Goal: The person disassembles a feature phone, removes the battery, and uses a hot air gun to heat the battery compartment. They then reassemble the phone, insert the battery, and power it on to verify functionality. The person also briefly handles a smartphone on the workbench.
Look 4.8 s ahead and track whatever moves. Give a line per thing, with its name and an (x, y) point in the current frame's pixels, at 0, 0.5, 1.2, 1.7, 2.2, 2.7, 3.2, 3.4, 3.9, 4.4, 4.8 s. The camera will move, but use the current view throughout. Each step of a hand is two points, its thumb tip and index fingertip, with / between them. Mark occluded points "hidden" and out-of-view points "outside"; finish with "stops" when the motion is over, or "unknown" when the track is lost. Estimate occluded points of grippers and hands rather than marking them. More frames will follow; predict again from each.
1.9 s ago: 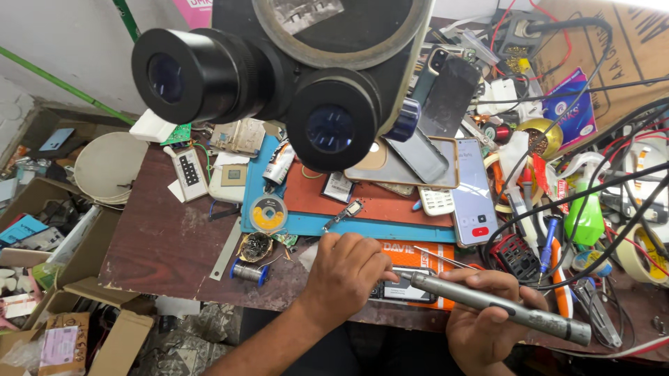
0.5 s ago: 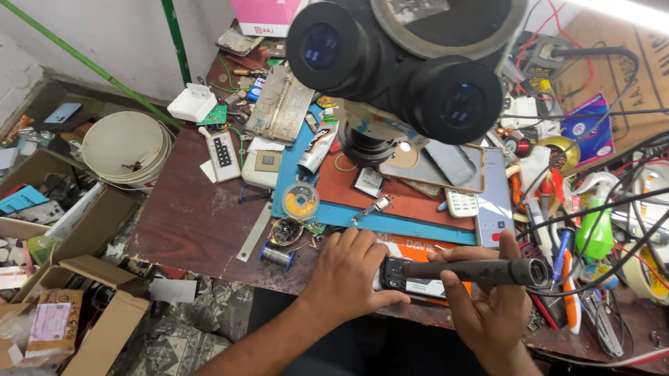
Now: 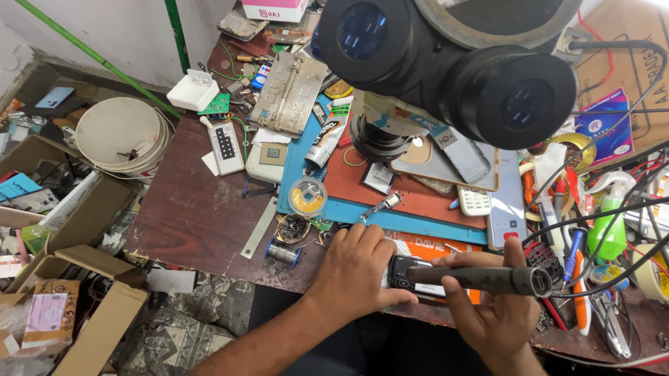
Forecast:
black feature phone: (416, 276) (416, 276) (412, 275) (425, 278) (413, 273) (388, 265) (389, 265) (410, 261) (415, 255) (402, 267) (403, 269)
silver electric screwdriver: (479, 278) (463, 279) (449, 278) (510, 279) (448, 254) (419, 252) (440, 262) stops
left hand: (412, 306)/(391, 256) (411, 305)/(388, 257) (406, 298)/(388, 258) (409, 305)/(396, 247) (399, 272)/(396, 260) (365, 246)/(365, 235) (396, 279)/(376, 227) (417, 279)/(385, 217) (415, 263)/(400, 211) (400, 240)/(404, 235) (403, 238)/(408, 222)
right hand: (449, 277)/(518, 235) (431, 277)/(462, 246) (413, 278)/(430, 265) (476, 274)/(487, 259) (449, 275)/(454, 238) (428, 267)/(429, 237) (410, 276)/(407, 259) (424, 267)/(419, 249) (422, 272)/(414, 254) (412, 286)/(407, 266) (413, 284)/(407, 266)

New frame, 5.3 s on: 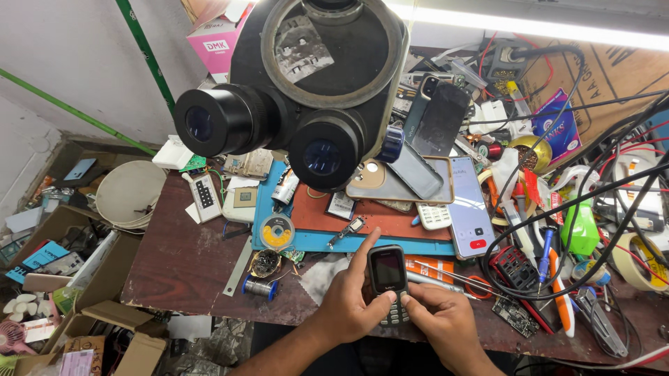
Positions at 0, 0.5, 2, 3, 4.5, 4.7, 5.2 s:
black feature phone: (390, 285) (390, 285) (390, 286) (390, 286) (383, 295) (384, 299) (423, 281)
dark feature phone back cover: (415, 171) (415, 171) (415, 171) (415, 171) (415, 171) (415, 171) (403, 165)
left hand: (389, 297)/(375, 229) (390, 298)/(379, 232) (389, 298)/(379, 232) (390, 298)/(380, 233) (391, 282)/(376, 259) (380, 264)/(375, 263) (400, 164)/(379, 172)
right hand: (406, 300)/(396, 284) (406, 301)/(397, 285) (406, 301)/(398, 285) (405, 302)/(398, 286) (389, 318)/(387, 290) (386, 317)/(384, 291) (415, 291)/(425, 267)

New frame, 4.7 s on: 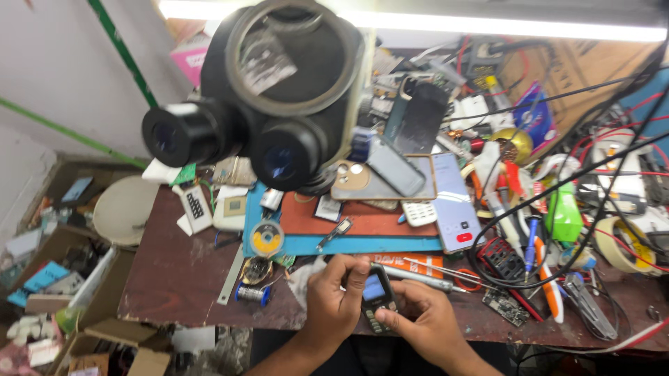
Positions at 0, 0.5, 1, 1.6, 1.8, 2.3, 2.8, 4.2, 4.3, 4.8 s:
black feature phone: (377, 298) (416, 277) (416, 272) (389, 292) (387, 290) (377, 287) (370, 312) (396, 300) (391, 295) (386, 279)
dark feature phone back cover: (396, 167) (387, 164) (392, 262) hidden hidden hidden hidden hidden hidden hidden
left hand: (369, 263)/(366, 263) (385, 164)/(365, 173) (380, 260)/(372, 244) (382, 295)/(381, 270) (379, 286)/(374, 277) (360, 279)/(350, 258) (352, 315)/(359, 293) (393, 321)/(377, 268) (385, 303)/(379, 270) (374, 286)/(370, 247)
right hand: (381, 315)/(378, 290) (409, 288)/(417, 263) (413, 282)/(418, 254) (395, 300)/(402, 266) (385, 317)/(403, 265) (404, 314)/(411, 281) (403, 313)/(396, 292) (420, 307)/(410, 288) (412, 304)/(403, 286) (397, 301)/(387, 280)

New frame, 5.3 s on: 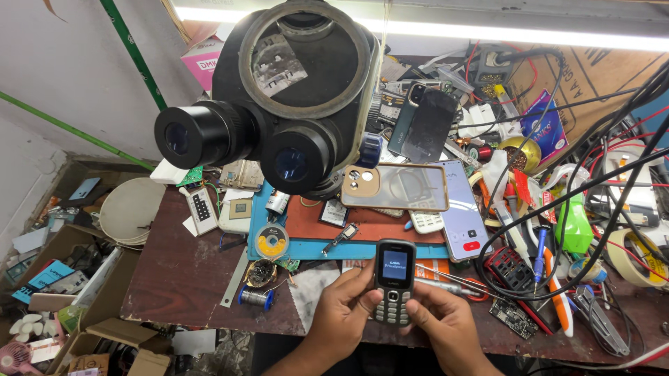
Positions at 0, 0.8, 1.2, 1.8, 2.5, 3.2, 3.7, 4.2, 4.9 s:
left hand: (384, 294)/(381, 254) (397, 325)/(378, 252) stops
right hand: (411, 304)/(400, 284) (414, 299)/(415, 262) stops

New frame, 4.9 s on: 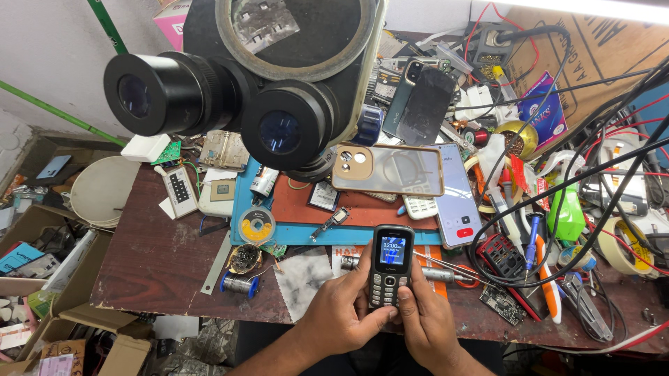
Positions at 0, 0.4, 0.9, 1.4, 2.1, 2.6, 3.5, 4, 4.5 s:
left hand: (391, 315)/(372, 236) (391, 315)/(371, 236) (382, 300)/(376, 245) (379, 294)/(373, 245) (386, 311)/(384, 258) (381, 306)/(376, 262) (382, 301)/(374, 248) (373, 301)/(374, 244) (370, 279)/(378, 255)
right hand: (403, 289)/(407, 252) (403, 290)/(408, 252) (403, 286)/(442, 239) (425, 267)/(467, 233) (397, 296)/(407, 253) outside (390, 293)/(409, 242) (385, 284)/(397, 247) (384, 285)/(396, 249)

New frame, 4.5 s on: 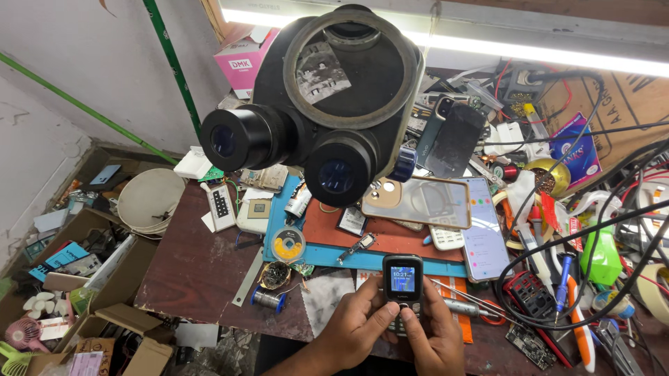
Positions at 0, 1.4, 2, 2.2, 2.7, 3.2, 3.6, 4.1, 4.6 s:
clear phone case with tan rim: (415, 201) (415, 201) (415, 201) (415, 201) (415, 201) (415, 201) (415, 201) (415, 201) (410, 215)
left hand: (393, 305)/(402, 282) (395, 317)/(405, 292) (396, 318)/(406, 293) (397, 318)/(407, 292) (397, 318)/(405, 294) (396, 318)/(405, 295) (397, 313)/(405, 286) (385, 306)/(393, 291) (388, 312)/(393, 295)
right hand: (406, 313)/(419, 277) (408, 319)/(415, 280) (409, 320)/(417, 281) (409, 320)/(417, 281) (409, 320)/(417, 281) (407, 320)/(417, 281) (408, 319)/(417, 279) (439, 273)/(436, 255) (420, 277)/(416, 254)

